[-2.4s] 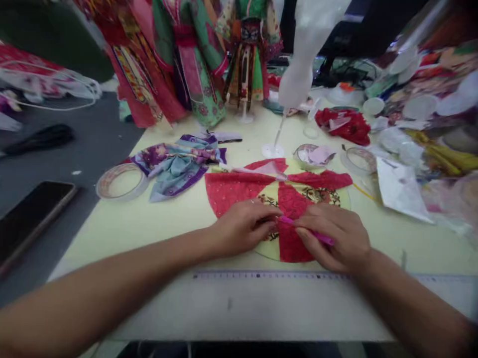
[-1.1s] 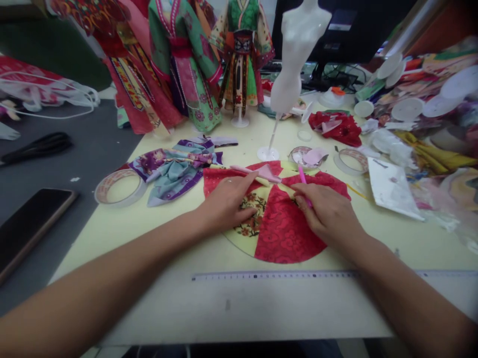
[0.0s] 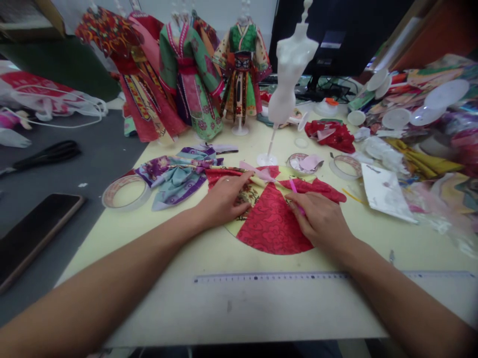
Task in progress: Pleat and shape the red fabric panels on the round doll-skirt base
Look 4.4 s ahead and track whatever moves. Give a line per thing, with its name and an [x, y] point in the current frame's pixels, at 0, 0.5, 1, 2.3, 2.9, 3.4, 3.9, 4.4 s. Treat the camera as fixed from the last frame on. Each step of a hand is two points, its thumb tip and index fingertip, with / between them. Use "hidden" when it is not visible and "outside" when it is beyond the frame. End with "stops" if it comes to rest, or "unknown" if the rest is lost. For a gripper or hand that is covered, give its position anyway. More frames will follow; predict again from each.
pink pen-shaped craft tool: [298, 200] [289, 201] [287, 198] [284, 197] [284, 197] [297, 199] [320, 203] [299, 205]
tiny thin pale strip: hidden hidden hidden hidden hidden hidden [272, 206] [273, 219]
left hand: [250, 202]/[256, 171] [254, 211]/[266, 190] [257, 217]/[269, 196] [258, 215]/[268, 199] [256, 209]/[267, 197] [259, 203]/[266, 200] [271, 208]/[275, 206] [275, 225]/[277, 218]
right hand: [296, 205]/[288, 196] [290, 211]/[281, 206] [286, 212]/[281, 206] [285, 215]/[279, 208] [285, 215]/[279, 209] [300, 210]/[284, 199] [311, 212]/[306, 198] [294, 220]/[287, 209]

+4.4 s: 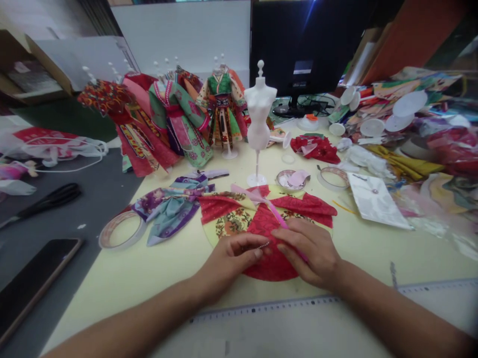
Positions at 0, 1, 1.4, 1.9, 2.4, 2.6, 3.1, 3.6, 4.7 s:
pink pen-shaped craft tool: [285, 229] [276, 234] [275, 233] [275, 234] [271, 238] [272, 239] [276, 236] [274, 236] [277, 240]
left hand: [265, 252]/[268, 242] [264, 254]/[272, 252] [263, 254]/[269, 242] [264, 256]/[267, 261] [259, 263]/[261, 269] [258, 262]/[261, 268] [254, 237]/[255, 240] [260, 241]/[258, 242] [266, 258]/[261, 243]
right hand: [283, 244]/[274, 234] [273, 250]/[272, 254] [274, 255]/[270, 254] [275, 255]/[273, 257] [274, 260]/[273, 264] [274, 259]/[273, 265] [274, 262]/[272, 268] [271, 253]/[265, 251] [273, 260]/[267, 257]

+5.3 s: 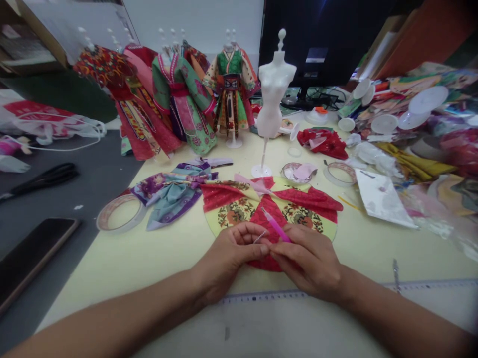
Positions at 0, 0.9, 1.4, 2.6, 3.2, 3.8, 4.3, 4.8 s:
pink pen-shaped craft tool: [283, 235] [281, 232] [278, 233] [275, 233] [276, 230] [275, 227] [280, 230] [290, 241]
tiny thin pale strip: [260, 236] [260, 237] [259, 237] [257, 237] [254, 233] [260, 230] [260, 230] [258, 225]
left hand: [272, 249]/[266, 235] [272, 250]/[265, 234] [269, 248]/[264, 237] [269, 245]/[263, 236] [269, 239]/[261, 235] [256, 234]/[262, 233] [262, 228]/[259, 226] [259, 226]/[258, 226]
right hand: [277, 252]/[273, 251] [277, 254]/[270, 246] [275, 251]/[267, 244] [274, 252]/[263, 242] [276, 252]/[264, 238] [274, 257]/[261, 232] [284, 247]/[266, 233] [286, 250]/[277, 241]

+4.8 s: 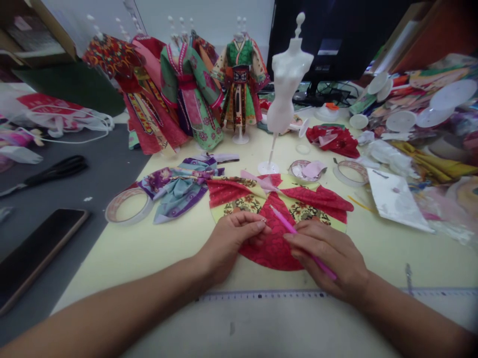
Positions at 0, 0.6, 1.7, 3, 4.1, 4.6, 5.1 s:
pink pen-shaped craft tool: [300, 241] [302, 253] [297, 254] stops
right hand: [296, 249]/[287, 240] [298, 261]/[286, 252] [291, 258]/[281, 252] stops

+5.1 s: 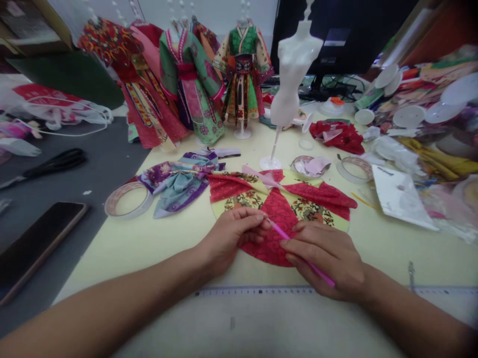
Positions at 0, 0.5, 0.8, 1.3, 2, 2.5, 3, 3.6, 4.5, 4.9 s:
pink pen-shaped craft tool: [299, 250] [299, 249] [298, 249] [297, 248] [297, 251] [319, 224] [307, 221] [303, 234] [283, 251] [282, 253]
left hand: [266, 217]/[267, 220] [266, 216]/[267, 219] [266, 215]/[267, 219] [267, 217]/[268, 218] [266, 216]/[268, 219] [264, 214]/[266, 216] [258, 197]/[256, 196] [257, 261]/[264, 256] [259, 311]/[262, 285] [258, 308]/[260, 285]
right hand: [292, 254]/[283, 248] [293, 254]/[284, 247] [292, 252]/[283, 246] [290, 251]/[281, 246] [290, 252]/[281, 248] [310, 224]/[299, 222] [300, 220]/[288, 219] [297, 230]/[294, 236] [276, 252]/[275, 254] [275, 254]/[273, 254]

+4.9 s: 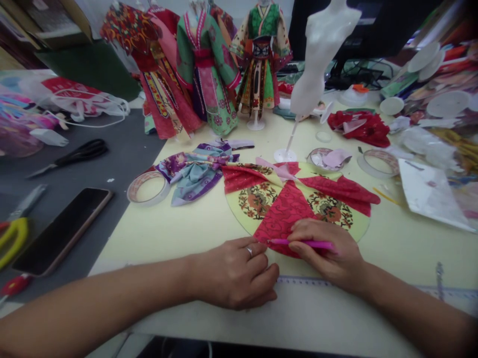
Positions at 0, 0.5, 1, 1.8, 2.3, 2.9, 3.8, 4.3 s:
pink pen-shaped craft tool: [300, 244] [299, 243] [299, 242] [305, 233] [309, 224] [292, 238] [292, 243] [292, 244]
tiny thin pale strip: hidden hidden hidden hidden [271, 235] [276, 252] stops
left hand: [275, 295]/[276, 273] [274, 293]/[277, 273] [273, 294]/[277, 271] [273, 287]/[283, 265] [270, 242]/[278, 235] [279, 260]/[288, 250] [279, 258]/[278, 258] [279, 255]/[275, 258]
right hand: [293, 244]/[291, 244] [292, 244]/[289, 244] [292, 244]/[290, 245] [300, 233]/[297, 238] [304, 234]/[291, 225] [292, 254]/[277, 245] [291, 256]/[283, 258] [287, 258]/[279, 254]

